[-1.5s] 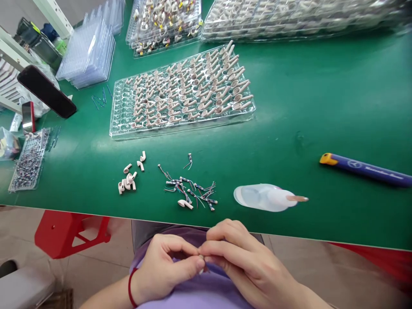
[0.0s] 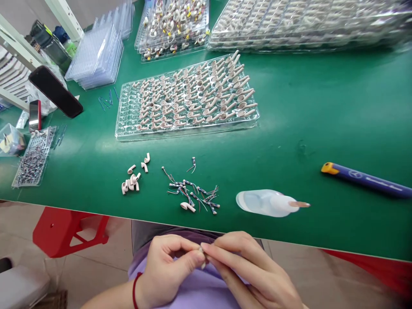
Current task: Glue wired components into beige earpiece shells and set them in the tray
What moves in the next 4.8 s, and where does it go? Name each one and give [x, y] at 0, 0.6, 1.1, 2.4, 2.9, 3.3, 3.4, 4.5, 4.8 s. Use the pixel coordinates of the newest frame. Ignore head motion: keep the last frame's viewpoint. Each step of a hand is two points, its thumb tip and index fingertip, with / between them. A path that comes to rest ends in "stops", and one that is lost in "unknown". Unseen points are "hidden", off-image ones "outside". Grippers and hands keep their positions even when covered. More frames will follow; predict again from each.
beige earpiece shell: [202, 256] [204, 255] [204, 254] [124, 90] [127, 93] hidden hidden hidden hidden
beige earpiece shell: [147, 158] [147, 158] [147, 158] [147, 158] [147, 158] [147, 158] [143, 155] [158, 156] [158, 156]
small wired component: [215, 205] [215, 205] [215, 205] [215, 205] [215, 205] [215, 205] [215, 205] [212, 227] [212, 232]
left hand: [207, 254]/[209, 261] [207, 264]/[204, 254] [210, 263]/[208, 256] [126, 86]/[124, 84] [128, 88]/[126, 86] [149, 153]/[144, 156] [151, 159]/[144, 160] [212, 234]/[207, 227] [214, 241]/[212, 233]
right hand: [223, 257]/[205, 248] [217, 254]/[210, 257] [217, 254]/[211, 258] unknown

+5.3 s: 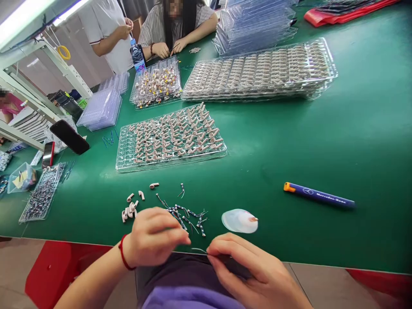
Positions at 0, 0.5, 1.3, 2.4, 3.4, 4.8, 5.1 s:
beige earpiece shell: [154, 185] [156, 190] [183, 253] [184, 256] [187, 260] [193, 277] [195, 281]
small wired component: [204, 251] [205, 244] [205, 254] [206, 259] [207, 262] [207, 271] [208, 275]
left hand: [183, 235]/[188, 238] [155, 188]/[158, 189] [189, 258]/[187, 254] [190, 260]/[187, 255] [192, 267]/[190, 262] [201, 269]/[197, 274] [203, 274]/[198, 279]
right hand: [216, 253]/[211, 263] [221, 249]/[213, 254] [220, 259]/[212, 263] [223, 270]/[212, 275] [225, 269]/[211, 274] [210, 265]/[206, 264] [210, 271]/[205, 268]

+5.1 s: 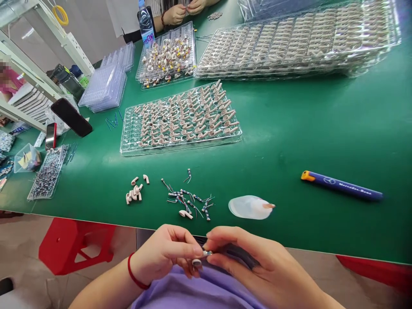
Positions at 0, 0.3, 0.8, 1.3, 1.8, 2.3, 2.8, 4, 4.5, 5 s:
beige earpiece shell: [198, 259] [202, 259] [203, 258] [204, 260] [205, 261] [199, 248] [177, 223] [178, 223] [178, 222] [194, 244]
small wired component: [208, 253] [208, 255] [208, 257] [209, 259] [209, 262] hidden hidden hidden hidden hidden
translucent glue bottle: [250, 207] [250, 207] [250, 207] [250, 207] [250, 207] [250, 207] [245, 222] [222, 250] [240, 226] [242, 210]
left hand: [205, 252]/[199, 256] [209, 259]/[201, 260] [210, 264]/[208, 263] [211, 266]/[209, 268] [213, 266]/[211, 272] [201, 252]/[205, 251] [173, 225]/[178, 221] [175, 226]/[179, 223] [174, 224]/[179, 222] [186, 246]/[193, 241]
right hand: [212, 250]/[208, 248] [211, 252]/[210, 246] [214, 256]/[210, 245] [216, 257]/[209, 250] [218, 259]/[215, 247] [235, 255]/[234, 248] [235, 229]/[236, 207] [223, 256]/[212, 235] [234, 240]/[234, 214] [237, 251]/[238, 242]

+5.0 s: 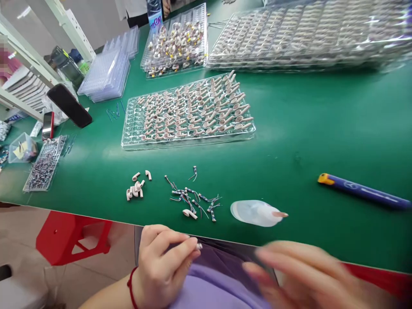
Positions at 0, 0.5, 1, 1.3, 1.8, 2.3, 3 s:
beige earpiece shell: [198, 246] [205, 256] [207, 258] [207, 258] [206, 257] [208, 256] [199, 248]
left hand: [190, 248]/[198, 243] [197, 258]/[204, 250] [197, 261]/[207, 253] [196, 263]/[206, 254] [195, 259]/[209, 253] [200, 257]/[210, 254] [202, 244]/[203, 254]
right hand: [246, 256]/[249, 247] [217, 257]/[210, 260] [219, 260]/[210, 262] [219, 261]/[208, 263] [218, 260]/[207, 263] [218, 258]/[208, 256] [216, 253]/[202, 241]

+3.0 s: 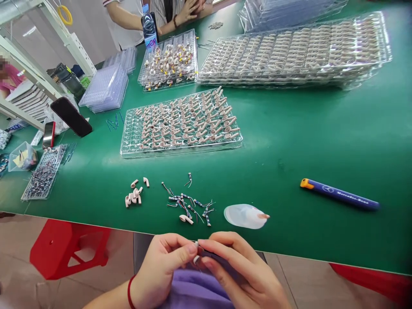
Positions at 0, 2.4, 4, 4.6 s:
beige earpiece shell: [146, 181] [145, 178] hidden [181, 227]
small wired component: [208, 222] [208, 222] [209, 247] [218, 238]
left hand: [199, 248]/[200, 258] [147, 181]/[153, 181] [211, 255]/[209, 245] [186, 232]/[183, 226]
right hand: [212, 257]/[199, 245] [227, 233]/[215, 223] unknown

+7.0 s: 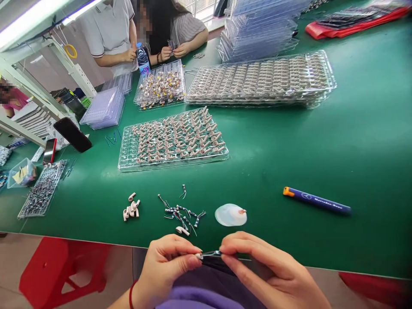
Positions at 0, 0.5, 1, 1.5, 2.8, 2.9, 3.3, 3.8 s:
beige earpiece shell: [199, 256] [198, 256] [203, 260] stops
small wired component: [216, 253] [217, 256] [212, 260] [210, 261] [213, 255] [212, 254] [210, 252] [207, 248]
left hand: [202, 260]/[201, 255] [203, 262]/[201, 255] [207, 264]/[206, 263] [208, 262]/[207, 262] [209, 256]/[205, 260] [207, 254]/[204, 258] [206, 252]/[206, 257] [205, 250]/[208, 258]
right hand: [225, 254]/[223, 259] [231, 260]/[223, 265] [227, 263]/[215, 266] [223, 264]/[212, 267] [212, 255]/[200, 251] [214, 253]/[201, 247] [212, 249]/[211, 260] [219, 253]/[213, 250]

